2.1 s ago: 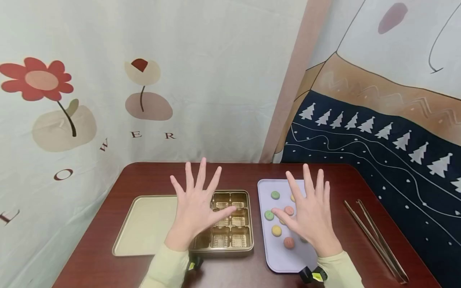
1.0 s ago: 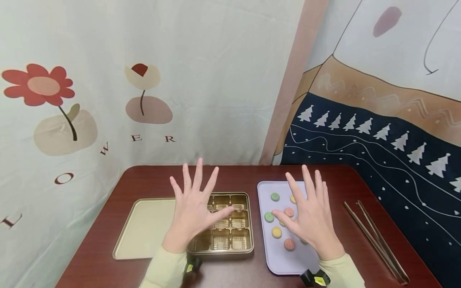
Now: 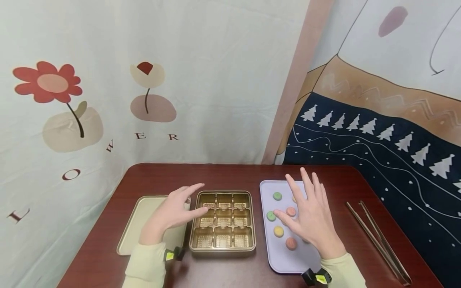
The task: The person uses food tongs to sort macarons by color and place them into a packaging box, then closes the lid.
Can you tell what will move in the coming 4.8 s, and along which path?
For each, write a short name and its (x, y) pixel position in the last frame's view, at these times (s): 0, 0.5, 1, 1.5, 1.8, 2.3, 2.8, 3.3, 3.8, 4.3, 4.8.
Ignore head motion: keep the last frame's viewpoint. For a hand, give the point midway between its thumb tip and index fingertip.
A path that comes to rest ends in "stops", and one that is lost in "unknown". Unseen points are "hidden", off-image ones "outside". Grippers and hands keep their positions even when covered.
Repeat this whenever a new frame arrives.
metal food tongs: (377, 238) (377, 238) (377, 238) (377, 238) (377, 238) (377, 238) (374, 236) (375, 235) (374, 231) (369, 228) (357, 226)
left hand: (199, 196) (194, 215) (191, 220) stops
right hand: (275, 195) (284, 191) (303, 193) (337, 210) (355, 219) (360, 234) (369, 236) (369, 237) (368, 232) (363, 224) (352, 223)

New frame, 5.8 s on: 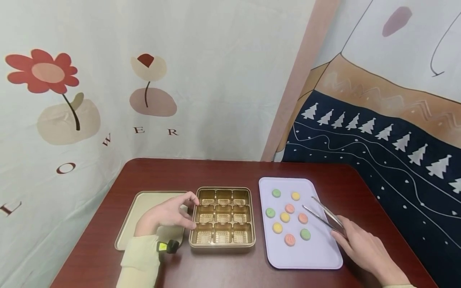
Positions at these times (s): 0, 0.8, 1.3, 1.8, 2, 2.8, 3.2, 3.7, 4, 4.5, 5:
metal food tongs: (339, 228) (333, 234) (333, 235) (333, 236) (333, 235) (323, 225) (302, 220) (270, 224) (250, 230) (238, 230) (239, 230)
pink macaron: (303, 218) (303, 218) (303, 218) (302, 219) (302, 217) (291, 207) (270, 206) (236, 216) (216, 229) (204, 231) (203, 235)
right hand: (327, 226) (322, 236) (322, 237) (321, 237) (322, 236) (311, 226) (291, 222) (260, 224) (241, 231) (231, 233) (231, 232)

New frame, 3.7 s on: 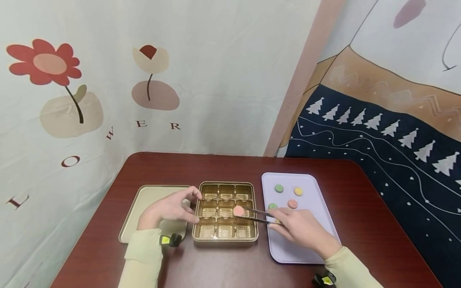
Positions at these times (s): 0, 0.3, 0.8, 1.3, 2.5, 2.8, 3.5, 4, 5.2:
metal food tongs: (272, 219) (252, 225) (241, 225) (241, 225) (275, 216) (292, 215) (316, 215) (322, 217) (321, 220)
pink macaron: (238, 211) (219, 223) (207, 225) (205, 230) stops
right hand: (262, 220) (244, 226) (233, 228) (234, 227) (266, 216) (282, 216) (306, 217) (313, 218) (310, 222)

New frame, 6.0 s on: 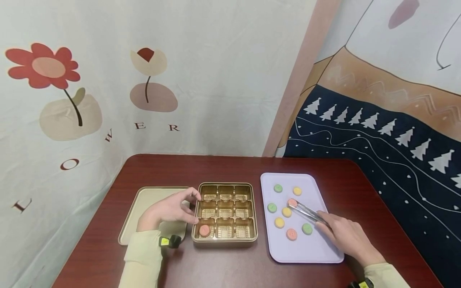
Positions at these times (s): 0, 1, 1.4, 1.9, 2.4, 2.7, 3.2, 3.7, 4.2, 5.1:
metal food tongs: (321, 219) (315, 211) (307, 209) (290, 210) (268, 209) (255, 210) (242, 210) (239, 209) (240, 209) (246, 208)
pink macaron: (292, 203) (286, 194) (277, 194) (259, 196) (235, 202) (223, 205) (210, 206) (207, 209) (206, 216) (206, 216)
right hand: (310, 221) (306, 212) (298, 212) (280, 211) (259, 211) (246, 212) (233, 211) (230, 210) (231, 210) (237, 209)

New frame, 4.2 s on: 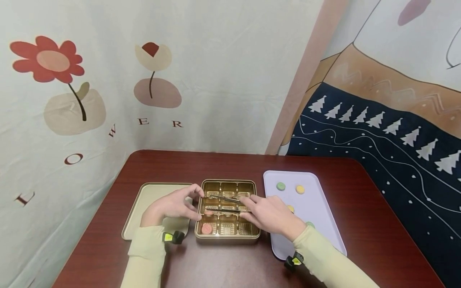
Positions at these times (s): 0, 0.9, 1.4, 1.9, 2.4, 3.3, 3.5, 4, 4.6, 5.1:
metal food tongs: (242, 206) (249, 205) (264, 203) (285, 206) (302, 212) (318, 221) (319, 225) (324, 234) (326, 241) (326, 245)
right hand: (233, 207) (239, 206) (255, 203) (275, 206) (294, 214) (309, 223) (310, 227) (314, 236) (316, 244) (316, 247)

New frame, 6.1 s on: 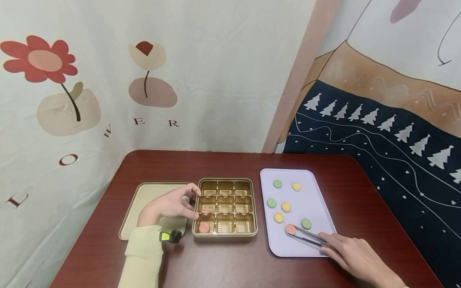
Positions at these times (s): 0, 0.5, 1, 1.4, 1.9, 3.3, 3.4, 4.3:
metal food tongs: (323, 243) (323, 239) (322, 230) (318, 223) (307, 214) (251, 190) (248, 190) (242, 188)
pink macaron: (290, 230) (291, 225) (290, 214) (286, 207) (275, 199) (220, 183) (217, 183) (206, 192)
right hand: (313, 245) (313, 241) (313, 232) (308, 225) (298, 216) (242, 191) (239, 190) (232, 189)

